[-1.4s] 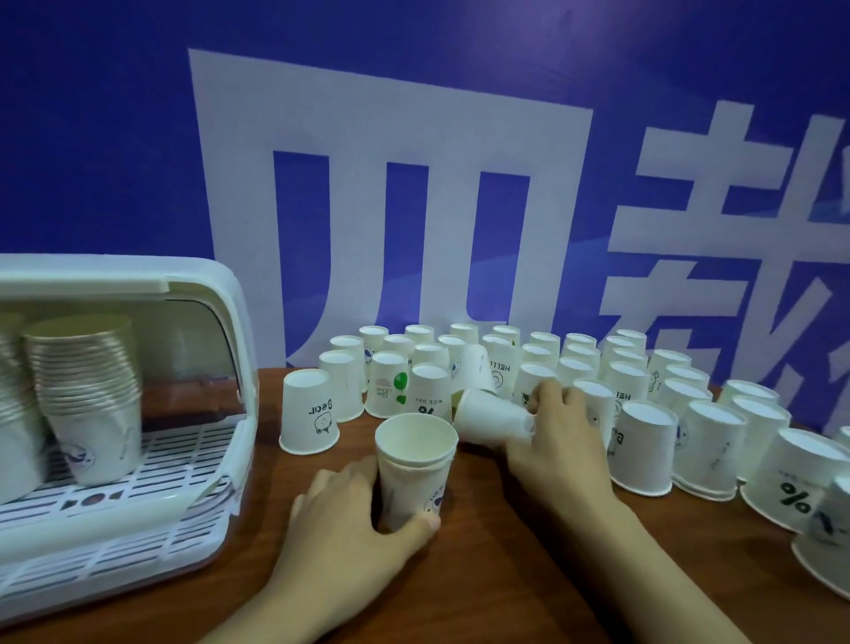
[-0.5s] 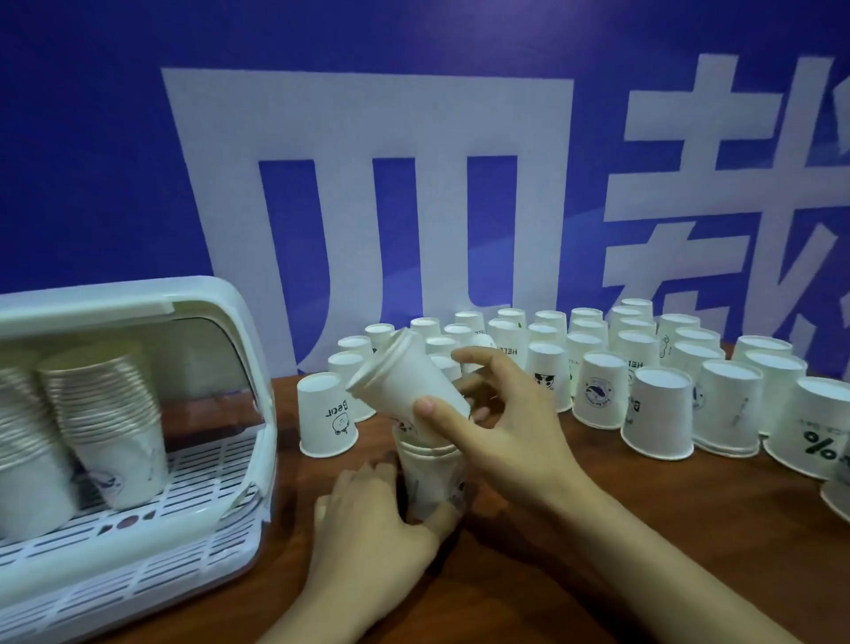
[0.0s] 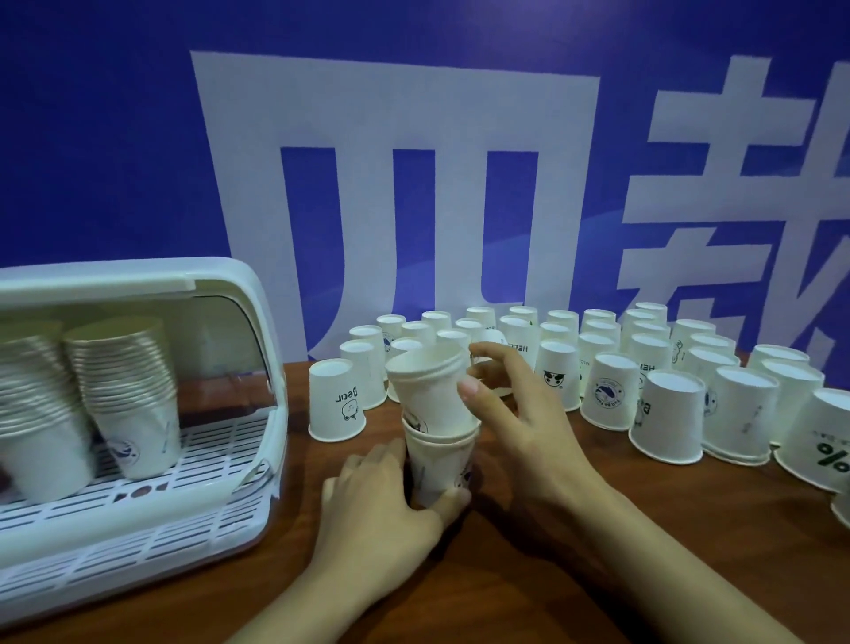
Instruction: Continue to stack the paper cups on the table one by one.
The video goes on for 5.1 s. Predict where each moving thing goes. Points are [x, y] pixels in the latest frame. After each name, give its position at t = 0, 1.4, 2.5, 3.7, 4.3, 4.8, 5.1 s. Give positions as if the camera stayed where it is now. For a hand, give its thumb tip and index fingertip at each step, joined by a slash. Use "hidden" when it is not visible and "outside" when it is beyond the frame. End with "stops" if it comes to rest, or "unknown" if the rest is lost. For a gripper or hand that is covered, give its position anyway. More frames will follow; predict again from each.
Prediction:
stack of nested paper cups: [441, 465] [419, 437] [419, 453] [425, 436] [425, 434] stops
paper cup with blue round logo: [433, 390] [419, 406] hidden hidden hidden hidden hidden
paper cup with percent sign: hidden [474, 375] [416, 361] [424, 399] [425, 397] [427, 398] [433, 396]
white paper cup with small print: [493, 348] [493, 348] [493, 348] [496, 362] [513, 361] [453, 373] [465, 371]
left hand: [468, 481]/[428, 457] [453, 462]/[401, 413] [455, 464]/[414, 409] [453, 466]/[413, 429] [455, 463]/[412, 430] [452, 463]/[415, 423] [460, 462]/[417, 413]
right hand: [467, 384]/[464, 344] [458, 420]/[458, 353] [412, 377]/[438, 349] [497, 364]/[483, 376] [517, 364]/[511, 331] [470, 405]/[497, 348] [439, 408]/[493, 346]

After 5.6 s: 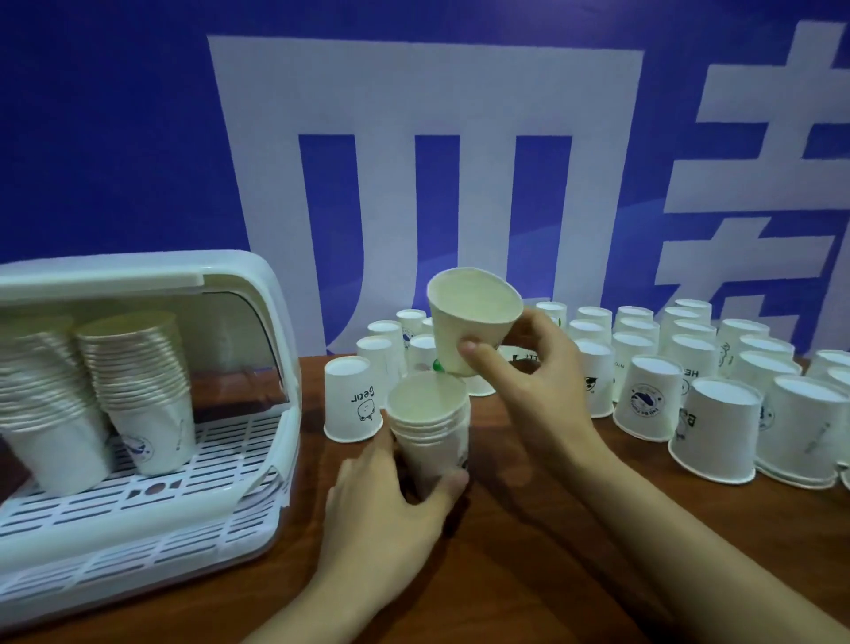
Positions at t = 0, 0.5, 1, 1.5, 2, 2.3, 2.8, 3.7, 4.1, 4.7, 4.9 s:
stack of nested paper cups: [430, 438] [435, 451] [403, 431] [386, 420] [393, 422] [403, 425] [440, 449] [440, 450] [441, 439] [447, 435] [449, 436]
white paper cup with small print: [471, 320] [433, 377] [406, 395] [391, 391] [396, 392] [408, 391] hidden hidden hidden hidden hidden
paper cup with bear drawing: [351, 398] [351, 398] [351, 398] [344, 395] [437, 354] [497, 423] [437, 360] [452, 385] [450, 392] stops
paper cup with Bear lettering: [716, 428] [716, 428] [716, 428] [716, 428] [716, 428] [716, 428] [716, 428] [716, 428] [716, 428] [704, 447] [683, 450]
left hand: [471, 469]/[424, 427] [454, 469]/[414, 438] [444, 447]/[391, 427] [415, 424]/[348, 399] [422, 432]/[361, 402] [436, 436]/[384, 409] [479, 470]/[451, 410] [488, 467]/[454, 431] [474, 477]/[451, 422] [484, 469]/[452, 432] [487, 465]/[453, 430]
right hand: [467, 340]/[482, 322] [438, 381]/[452, 336] [436, 350]/[402, 353] [376, 360]/[293, 334] [454, 345]/[455, 305] [503, 467]/[534, 462] [445, 411]/[446, 372] [508, 355]/[490, 314] [457, 402]/[456, 343] [679, 418]/[702, 333] [651, 401]/[665, 338]

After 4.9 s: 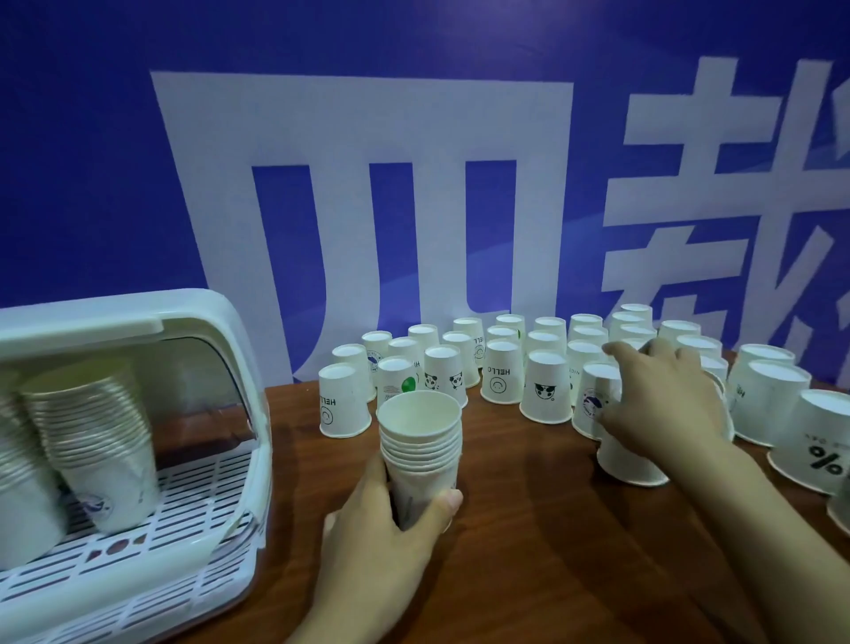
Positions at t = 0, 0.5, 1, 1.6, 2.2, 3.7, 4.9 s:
stack of nested paper cups: [421, 459] [420, 457] [428, 463] [433, 470] [441, 470] [428, 466] [428, 466]
paper cup with Bear lettering: [634, 449] [489, 384] [488, 348] [426, 409] [441, 422] [425, 434] [425, 434]
paper cup with blue whale logo: [717, 405] [717, 405] [717, 405] [717, 405] hidden [549, 538] [628, 580]
paper cup with HELLO smiley: hidden hidden hidden hidden hidden [490, 502] [516, 527]
left hand: [459, 484]/[424, 451] [460, 486]/[427, 442] [471, 486]/[433, 451] [469, 495]/[432, 452] [480, 508]/[440, 463] [510, 535]/[484, 463] [522, 545]/[500, 563]
right hand: [604, 404]/[611, 345] [488, 428]/[531, 376] [464, 385]/[488, 353] [463, 398]/[459, 349] [617, 427]/[668, 386] [531, 548]/[547, 467] [570, 576]/[572, 489]

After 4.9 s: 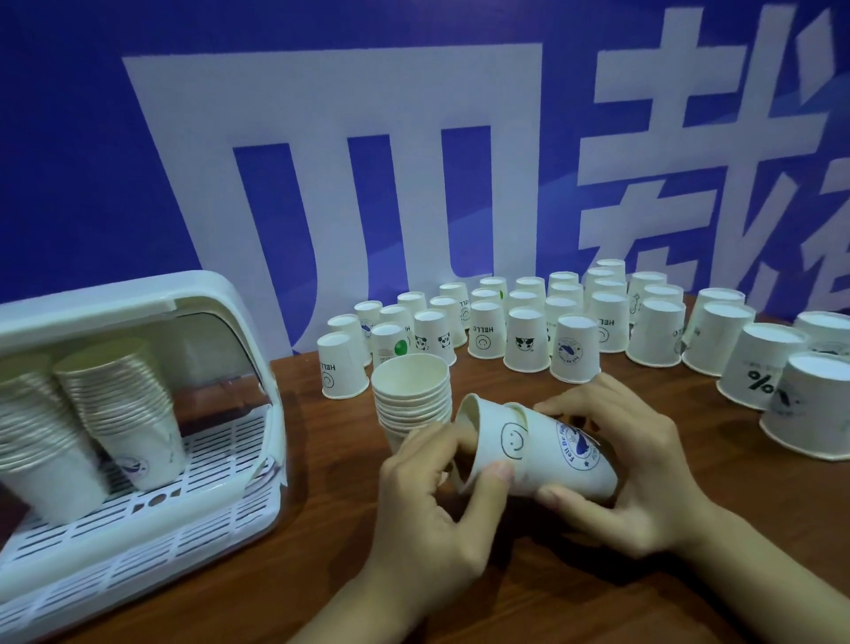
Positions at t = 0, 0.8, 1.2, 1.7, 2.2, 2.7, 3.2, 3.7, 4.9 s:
stack of nested paper cups: [413, 401] [413, 401] [413, 401] [413, 401] [413, 401] [402, 419] [409, 413] [416, 426] [423, 413]
paper cup with blue whale logo: [564, 455] [579, 429] [575, 429] [572, 434] [581, 390] [463, 411] [453, 458] [428, 279] [416, 363]
paper cup with HELLO smiley: [494, 445] [480, 501] [469, 501] [464, 499] [465, 504] [465, 504] [457, 512] [433, 323] hidden
left hand: [498, 455]/[482, 473] [496, 461]/[480, 472] [490, 499]/[481, 451] [465, 457]/[442, 434] [429, 419]/[410, 382] [384, 404]/[375, 393] [376, 402]/[364, 382] [411, 444]/[395, 383] [453, 449]/[412, 396]
right hand: [538, 478]/[540, 414] [572, 431]/[567, 398] [572, 433]/[565, 396] [564, 440]/[560, 399] [571, 417]/[586, 357] [454, 426]/[476, 376] [442, 500]/[459, 414] [417, 315]/[460, 258] [539, 347]/[582, 292]

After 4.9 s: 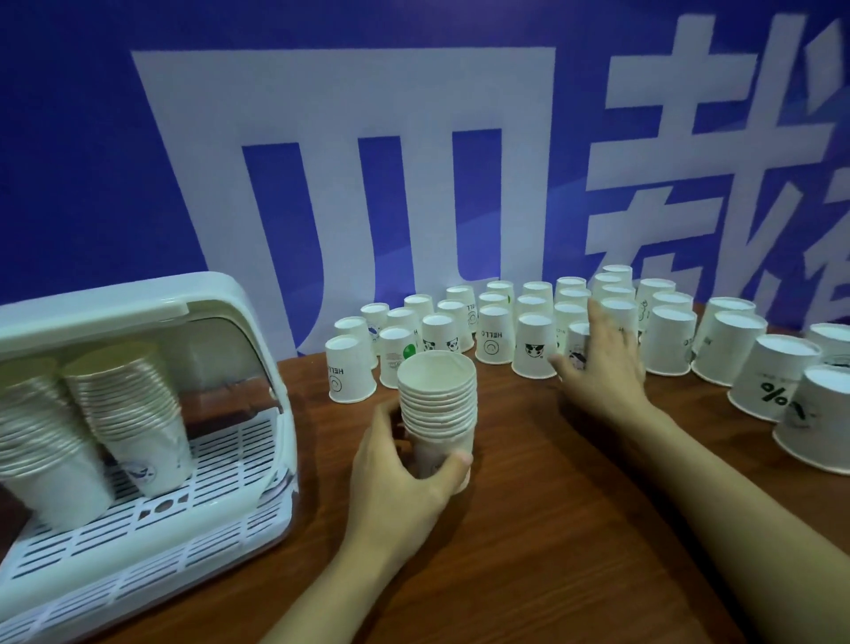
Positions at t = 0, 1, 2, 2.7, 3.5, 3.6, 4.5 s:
stack of nested paper cups: [440, 422] [451, 427] [464, 435] [460, 432] stops
paper cup with blue round logo: [580, 348] [518, 313] [455, 362] stops
left hand: [469, 459]/[426, 404] [474, 460]/[437, 403] [483, 465]/[449, 406] [482, 463]/[446, 412] [484, 463]/[448, 414] [483, 464]/[448, 416] [484, 462]/[422, 384]
right hand: [550, 354]/[594, 300] [502, 346]/[507, 319] [479, 359]/[466, 332] [472, 377]/[460, 338] [508, 341]/[483, 318] [517, 333]/[499, 322] [511, 324]/[553, 298]

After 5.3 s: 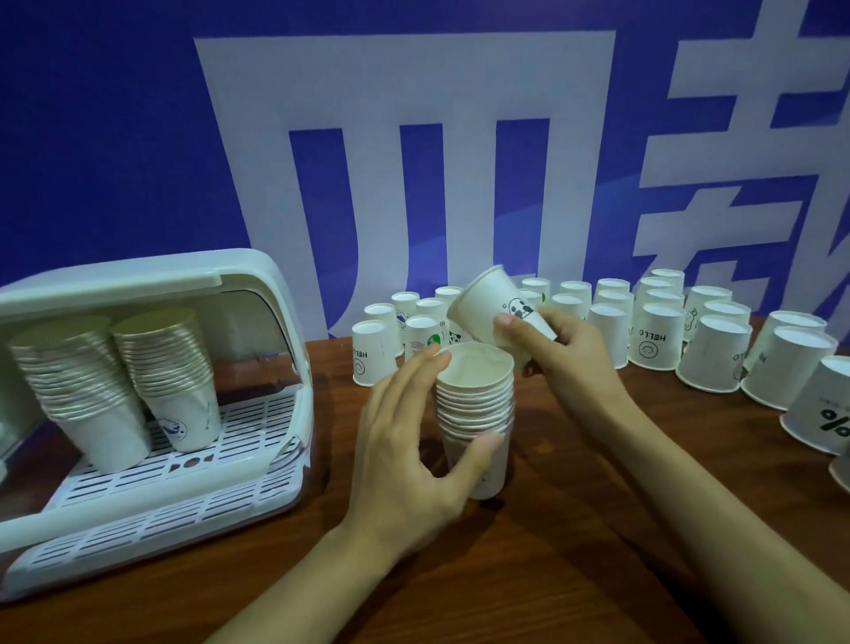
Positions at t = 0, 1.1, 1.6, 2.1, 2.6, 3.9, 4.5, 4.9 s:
stack of nested paper cups: [475, 422] [469, 424] [470, 421] [460, 420] [465, 416] [424, 442] [415, 409] [414, 404]
paper cup with cow face: [501, 315] [457, 334] [447, 358] [449, 366] [459, 362] [419, 374] [416, 343] [402, 335]
left hand: [489, 429]/[448, 351] [495, 434]/[437, 367] [494, 433]/[438, 371] [488, 434]/[435, 372] [494, 432]/[445, 380] [442, 450]/[404, 402] [452, 441]/[398, 399] [451, 438]/[399, 396]
right hand: [501, 319]/[505, 328] [464, 347]/[465, 318] [481, 341]/[463, 321] [464, 357]/[456, 333] [496, 331]/[464, 327] [460, 373]/[435, 356] [491, 364]/[472, 313] [485, 366]/[498, 330]

